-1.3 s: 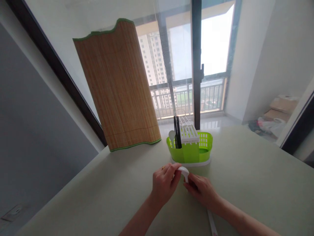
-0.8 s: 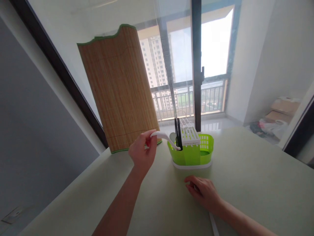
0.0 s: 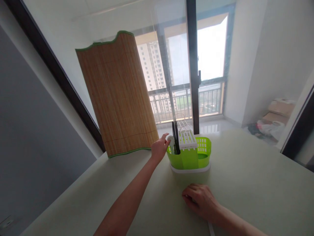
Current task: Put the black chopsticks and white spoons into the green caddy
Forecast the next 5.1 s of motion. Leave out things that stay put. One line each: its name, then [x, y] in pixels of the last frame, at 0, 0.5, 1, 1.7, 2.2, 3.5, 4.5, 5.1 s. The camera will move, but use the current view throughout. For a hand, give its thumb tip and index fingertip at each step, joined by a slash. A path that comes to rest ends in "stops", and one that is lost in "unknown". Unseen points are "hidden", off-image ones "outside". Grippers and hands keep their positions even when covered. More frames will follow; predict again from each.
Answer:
white soup spoon: [211, 228] [211, 228] [211, 228] [190, 190] [187, 190] [171, 144] stops
left hand: [170, 140]/[168, 135] [180, 175]/[181, 174] [187, 185]/[188, 187] [186, 186]/[187, 181] [186, 192]/[187, 187] [169, 141]/[167, 144] [188, 206]/[186, 211] [189, 208]/[188, 211]
right hand: [186, 197]/[184, 199] [197, 177]/[198, 181] [198, 191]/[200, 194] [200, 181]/[195, 175] [196, 189]/[188, 181] [191, 192]/[187, 190] [192, 192]/[190, 195] [189, 189]/[186, 190]

